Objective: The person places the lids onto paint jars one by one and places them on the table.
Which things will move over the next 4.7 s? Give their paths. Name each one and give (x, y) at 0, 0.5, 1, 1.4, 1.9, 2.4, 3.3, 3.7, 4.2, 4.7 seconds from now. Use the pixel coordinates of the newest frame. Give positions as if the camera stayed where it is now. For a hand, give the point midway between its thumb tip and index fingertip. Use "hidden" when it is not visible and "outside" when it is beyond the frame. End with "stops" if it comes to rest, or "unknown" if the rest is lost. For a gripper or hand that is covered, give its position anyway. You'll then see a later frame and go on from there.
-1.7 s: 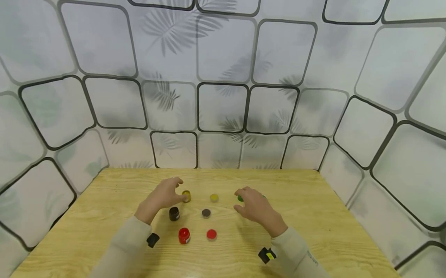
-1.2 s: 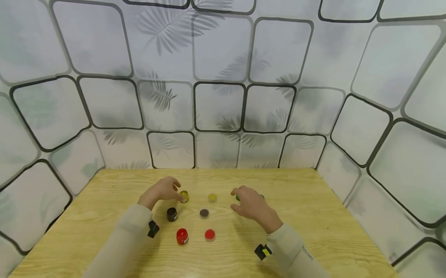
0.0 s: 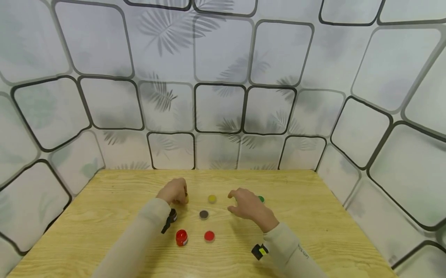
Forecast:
yellow paint jar: (186, 198) (186, 188) (185, 191) (183, 199) (183, 204) (182, 205) (190, 211) (192, 214) (199, 220) (204, 223)
yellow jar lid: (212, 198) (212, 198) (212, 198) (212, 198) (212, 198) (211, 199) (222, 207) (228, 210) (223, 212) (216, 217)
left hand: (184, 199) (186, 191) (188, 196) (185, 204) (185, 207) (184, 209) (191, 216) (193, 219) (200, 224) (207, 227)
right hand: (229, 204) (228, 203) (223, 202) (218, 200) (211, 200) (209, 203) (219, 212) (224, 214) (219, 216) (211, 221)

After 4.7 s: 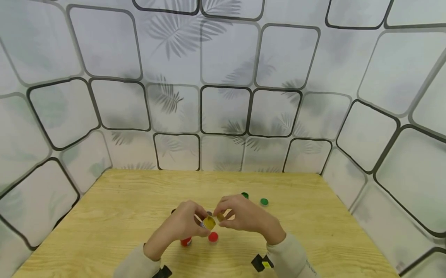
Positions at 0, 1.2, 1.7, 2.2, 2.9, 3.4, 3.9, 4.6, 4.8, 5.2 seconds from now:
yellow jar lid: (220, 217) (212, 221) (211, 221) (212, 218) (211, 223) stops

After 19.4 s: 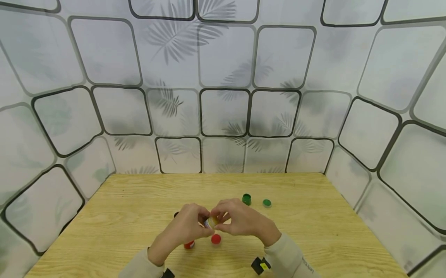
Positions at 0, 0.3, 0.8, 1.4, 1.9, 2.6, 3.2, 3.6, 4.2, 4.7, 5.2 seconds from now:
yellow paint jar: (208, 223) (207, 222) (193, 208) (199, 198) (204, 200) (203, 203) stops
yellow jar lid: (213, 222) (212, 220) (196, 205) (200, 196) (205, 197) (203, 199) stops
black paint jar: (176, 215) (176, 215) (176, 215) (176, 215) (176, 215) (176, 215) (176, 215) (176, 215) (177, 217) (176, 212) (182, 207)
left hand: (215, 229) (214, 225) (198, 210) (199, 203) (201, 200) (202, 201) (185, 202) (179, 213) (178, 220) (180, 217) (186, 213)
right hand: (212, 224) (211, 220) (216, 214) (219, 211) (220, 211) (219, 213) (217, 214) (217, 214) (217, 216) stops

